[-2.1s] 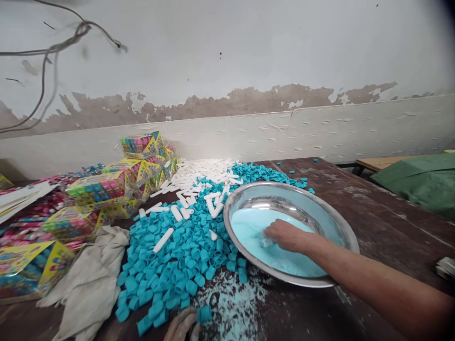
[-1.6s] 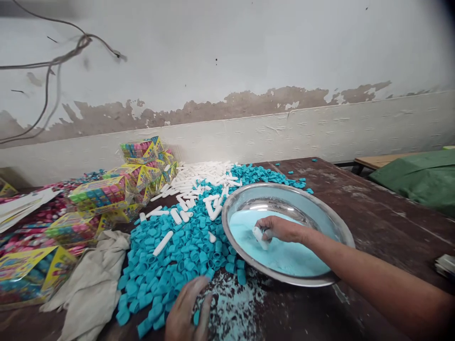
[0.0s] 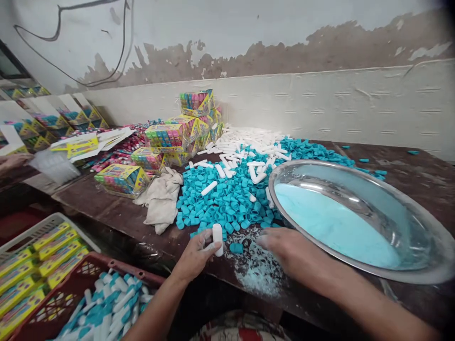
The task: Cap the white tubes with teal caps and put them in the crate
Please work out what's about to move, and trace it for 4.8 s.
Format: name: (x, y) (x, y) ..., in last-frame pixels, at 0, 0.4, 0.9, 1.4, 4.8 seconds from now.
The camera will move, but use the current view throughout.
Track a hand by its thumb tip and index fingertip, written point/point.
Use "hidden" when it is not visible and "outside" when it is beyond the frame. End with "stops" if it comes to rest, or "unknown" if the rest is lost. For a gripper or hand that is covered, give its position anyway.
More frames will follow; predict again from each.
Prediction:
white tube: (218, 240) (215, 242) (243, 255) (250, 264) hidden
teal cap: (236, 248) (245, 246) (256, 244) (264, 259) hidden
left hand: (222, 241)/(221, 246) (220, 245)/(219, 246) (244, 265)/(242, 267) (257, 274)/(248, 271) unknown

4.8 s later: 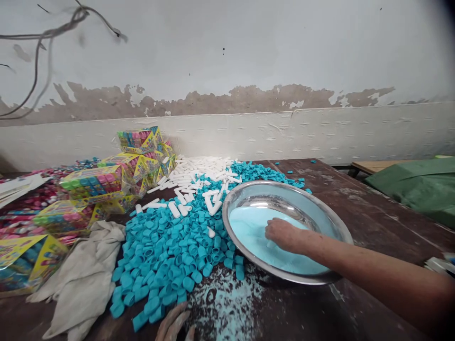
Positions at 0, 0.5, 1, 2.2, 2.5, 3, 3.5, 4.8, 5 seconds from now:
pair of white tubes: hidden (270, 238) (268, 239) (211, 232) (173, 292) (172, 307) (173, 316) (196, 336) (201, 336)
right hand: (276, 240)/(272, 246) (276, 241)/(272, 245) (275, 246)/(274, 243) (278, 239)/(272, 242) (248, 285)/(236, 284) (216, 278)/(202, 274) (213, 273)/(202, 275) (212, 318)/(215, 314) (216, 324)/(217, 320)

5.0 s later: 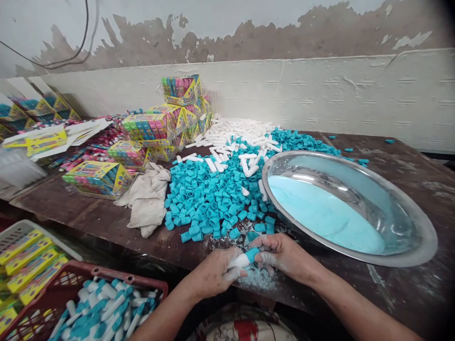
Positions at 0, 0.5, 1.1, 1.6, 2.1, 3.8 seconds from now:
pair of white tubes: (239, 262) (244, 263) (208, 250) (224, 253) (238, 258) hidden
teal cap: (253, 255) (254, 258) (216, 238) (232, 243) (245, 253) hidden
teal cap: hidden hidden hidden (247, 232) (254, 249) hidden
left hand: (247, 271)/(240, 271) (239, 267)/(240, 261) (217, 249)/(210, 250) (229, 254)/(224, 252) (245, 264)/(237, 259) (247, 197)/(248, 196)
right hand: (254, 259)/(254, 257) (258, 264)/(257, 260) (241, 233)/(233, 237) (247, 231)/(248, 231) (255, 251)/(258, 250) (275, 257)/(270, 256)

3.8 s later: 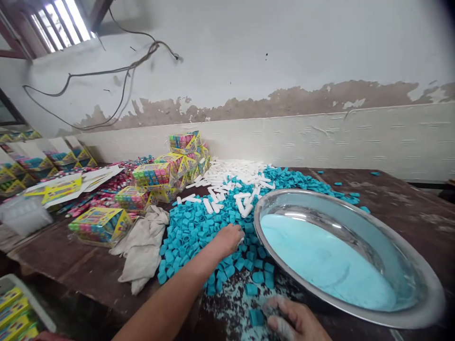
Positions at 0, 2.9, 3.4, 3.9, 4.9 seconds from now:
pair of white tubes: hidden (302, 250) (299, 249) (318, 250) (214, 285)
right hand: (269, 316)/(265, 316) (311, 256)/(303, 256) (305, 258)/(299, 255) (336, 257)/(323, 254) (283, 305)/(263, 297)

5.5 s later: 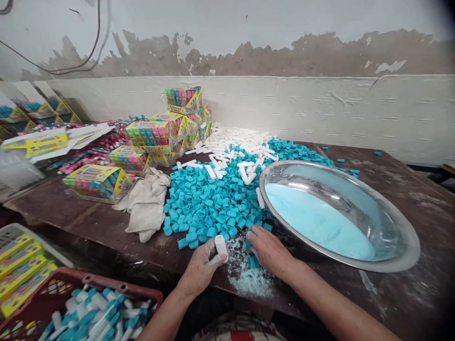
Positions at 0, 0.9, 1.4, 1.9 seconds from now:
pair of white tubes: (221, 248) (248, 264) (251, 263) (225, 248)
teal cap: hidden (265, 259) (261, 261) (236, 240)
left hand: (227, 254)/(228, 254) (247, 275)/(243, 278) (245, 269)/(243, 262) (233, 254)/(226, 249)
right hand: (253, 246)/(249, 243) (266, 259)/(264, 264) (266, 265)/(265, 270) (269, 237)/(257, 236)

